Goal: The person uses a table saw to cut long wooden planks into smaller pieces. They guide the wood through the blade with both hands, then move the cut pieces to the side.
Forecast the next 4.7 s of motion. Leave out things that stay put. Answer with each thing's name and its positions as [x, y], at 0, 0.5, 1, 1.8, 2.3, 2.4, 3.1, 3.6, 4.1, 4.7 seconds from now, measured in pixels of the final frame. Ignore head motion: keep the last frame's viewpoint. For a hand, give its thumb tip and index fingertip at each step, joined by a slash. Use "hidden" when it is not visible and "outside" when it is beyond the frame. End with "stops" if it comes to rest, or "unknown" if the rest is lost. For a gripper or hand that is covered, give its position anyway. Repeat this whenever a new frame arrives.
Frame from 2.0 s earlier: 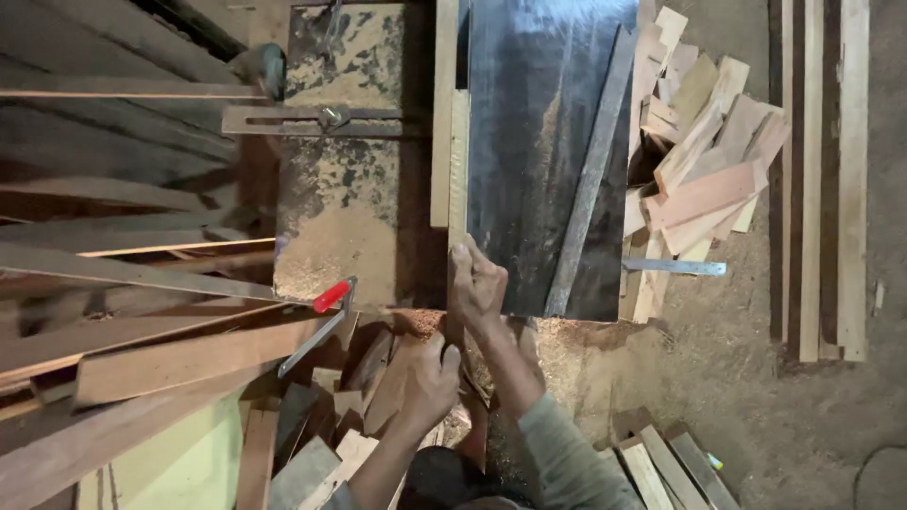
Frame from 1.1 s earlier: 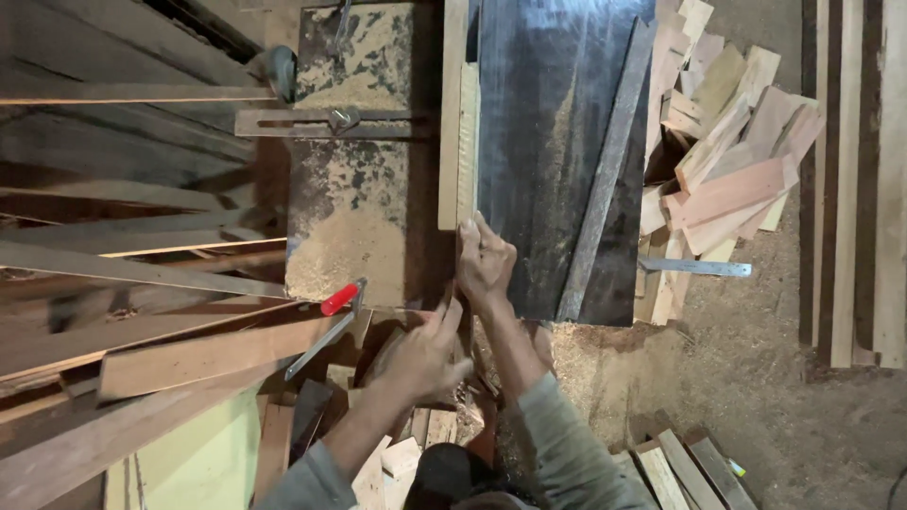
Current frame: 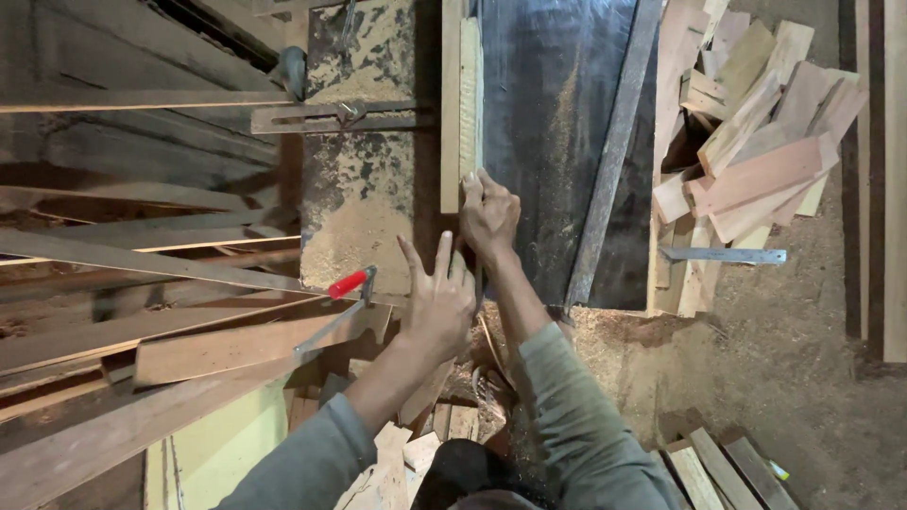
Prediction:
rough wooden plank: [471, 149] [472, 141] [480, 142] [487, 132] [489, 152] [488, 145] [476, 105] [465, 102] [468, 87] [473, 86]
notched wooden push stick: [615, 147] [615, 147] hidden hidden hidden hidden [598, 266] [544, 296] [540, 262] [557, 247]
left hand: [464, 303]/[464, 271] [467, 280]/[474, 240] [466, 279]/[474, 237] [457, 284]/[475, 208] [469, 279]/[479, 203] [471, 278]/[477, 199] [470, 263]/[465, 216] [470, 248]/[470, 209] [467, 227]/[471, 182] [473, 220]/[472, 161]
right hand: [473, 176]/[474, 172] [589, 162]/[621, 138] [679, 178]/[683, 174] [618, 267]/[624, 272] unknown

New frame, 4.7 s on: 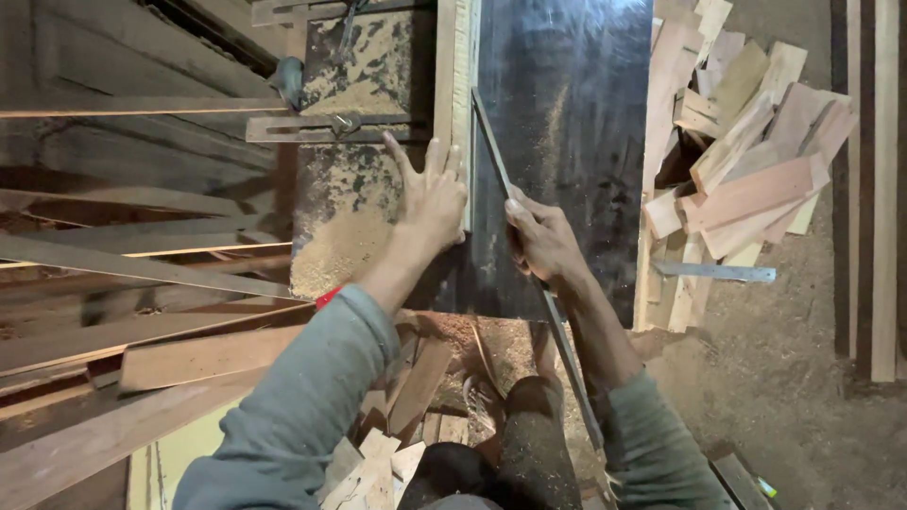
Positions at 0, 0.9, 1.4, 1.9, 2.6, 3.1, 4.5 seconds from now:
rough wooden plank: [463, 102] [462, 108] [460, 98] [461, 89] [461, 83] [460, 75] [462, 56]
notched wooden push stick: [536, 269] [540, 257] [529, 256] [534, 235] [530, 209] [529, 196] [534, 191]
left hand: [461, 234]/[461, 175] [471, 223]/[457, 173] [472, 213]/[457, 153] [473, 203]/[453, 154] [475, 185]/[455, 132] [474, 173]/[457, 120] [473, 144]/[464, 71]
right hand: [507, 200]/[488, 206] [513, 202]/[492, 195] [500, 187]/[490, 208] [503, 171]/[501, 200] [503, 146]/[500, 176] [503, 135]/[514, 170] [510, 132]/[501, 164]

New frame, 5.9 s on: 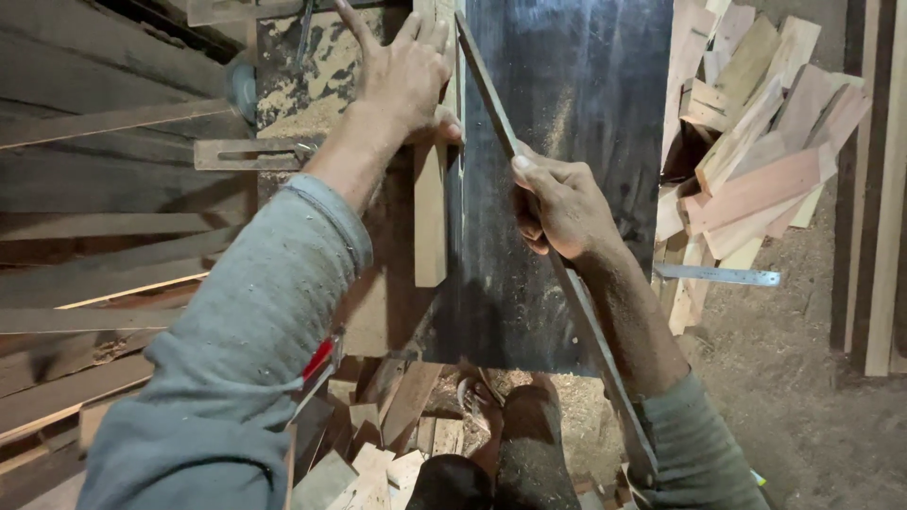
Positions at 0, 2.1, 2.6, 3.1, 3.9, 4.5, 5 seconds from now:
rough wooden plank: [451, 42] hidden hidden outside [594, 275] [455, 309] [450, 282]
notched wooden push stick: [550, 234] [678, 247] [623, 246] [613, 226] [618, 241] [622, 252] [622, 252]
right hand: [513, 157]/[487, 155] [688, 228]/[668, 205] [630, 239]/[644, 198] [609, 213]/[637, 178] [578, 355]/[589, 370] [450, 323]/[453, 325] [446, 283]/[462, 276]

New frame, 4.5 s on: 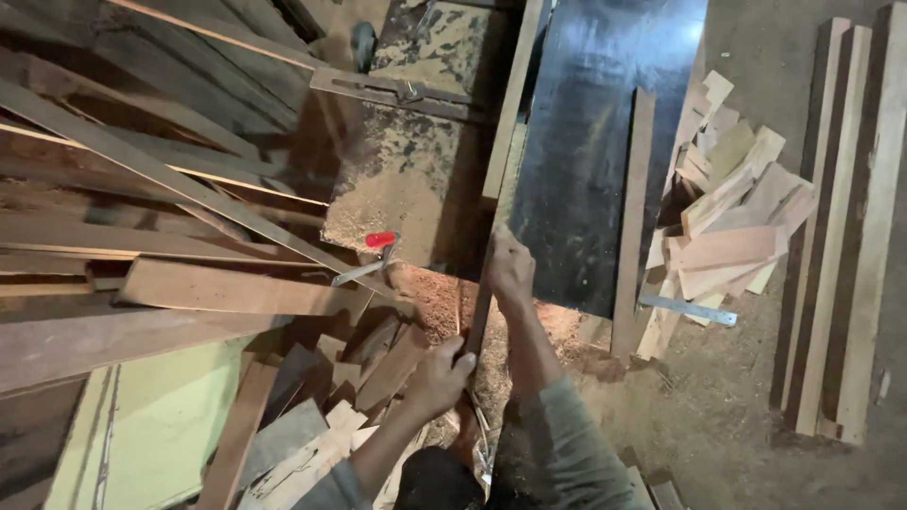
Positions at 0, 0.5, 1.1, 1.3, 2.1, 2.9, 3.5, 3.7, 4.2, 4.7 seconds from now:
rough wooden plank: [499, 227] [501, 202] [509, 168] [510, 163] [514, 149] [517, 142] [524, 140] [519, 141] [522, 131] [522, 132]
notched wooden push stick: [633, 220] [633, 220] [633, 220] [633, 220] [633, 220] [633, 220] [605, 257] [560, 287] [557, 282] [559, 277]
left hand: [472, 359]/[466, 349] [478, 331]/[470, 315] [484, 318]/[470, 258] [468, 330]/[489, 263] [468, 308]/[491, 254] [485, 279]/[499, 234] [486, 274]/[509, 211] [484, 269]/[504, 207] [484, 246]/[509, 193] [482, 219]/[506, 191]
right hand: [497, 229]/[491, 243] [500, 200]/[508, 205] [510, 170]/[525, 180] [511, 170]/[525, 179] [512, 153]/[529, 166] [527, 194]/[534, 187] [594, 256]/[602, 228] [558, 278]/[556, 253] [549, 252]/[536, 239] [554, 251]/[537, 253]

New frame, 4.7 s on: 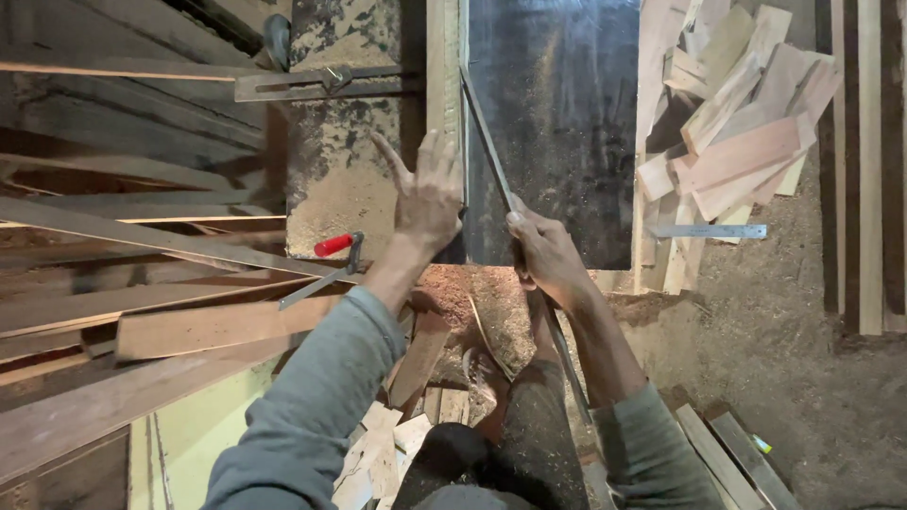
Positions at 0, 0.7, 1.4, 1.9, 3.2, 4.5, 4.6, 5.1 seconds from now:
rough wooden plank: [455, 88] [455, 79] [451, 68] [450, 56] [450, 39] [451, 34] [452, 33] [455, 27]
notched wooden push stick: [523, 241] [529, 233] [530, 231] [524, 219] [539, 200] [514, 244] [512, 244] [500, 248]
left hand: [439, 196]/[456, 158] [463, 190]/[457, 138] [449, 133]/[456, 120] [462, 143]/[455, 124] [468, 128]/[450, 86] [439, 105]/[456, 46] [429, 96]/[455, 52] [424, 94]/[458, 38]
right hand: [511, 213]/[497, 219] [515, 204]/[499, 192] [513, 200]/[495, 220] [507, 183]/[488, 178] [526, 165]/[514, 146] [507, 218]/[499, 191] [504, 219]/[493, 193] [475, 177]/[477, 162]

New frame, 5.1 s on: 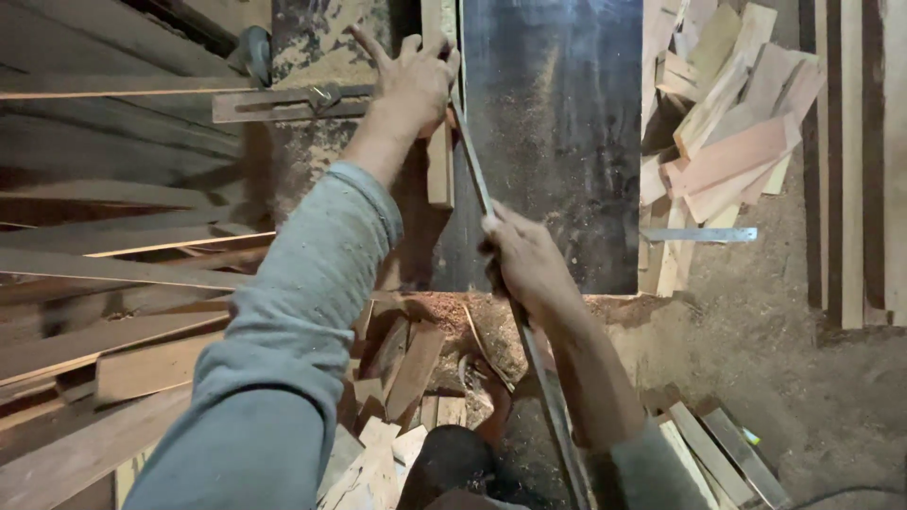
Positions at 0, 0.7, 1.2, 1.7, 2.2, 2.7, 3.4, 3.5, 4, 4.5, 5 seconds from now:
rough wooden plank: [451, 40] [446, 19] [442, 1] outside outside outside outside outside outside outside hidden
notched wooden push stick: [516, 290] [529, 267] [538, 250] [541, 240] [544, 204] [588, 43] outside outside outside outside outside
left hand: [422, 114]/[457, 55] [433, 82]/[459, 40] [425, 76]/[455, 38] [428, 86]/[429, 40] [430, 93]/[422, 52] [430, 89]/[423, 44] [433, 85]/[426, 44] [431, 84]/[426, 44] [420, 57]/[421, 38] [427, 68]/[426, 45] [422, 64]/[417, 43]
right hand: [489, 219]/[486, 196] [476, 153]/[465, 173] [476, 136]/[475, 168] [464, 133]/[463, 167] [453, 106]/[454, 133] outside outside outside outside outside outside

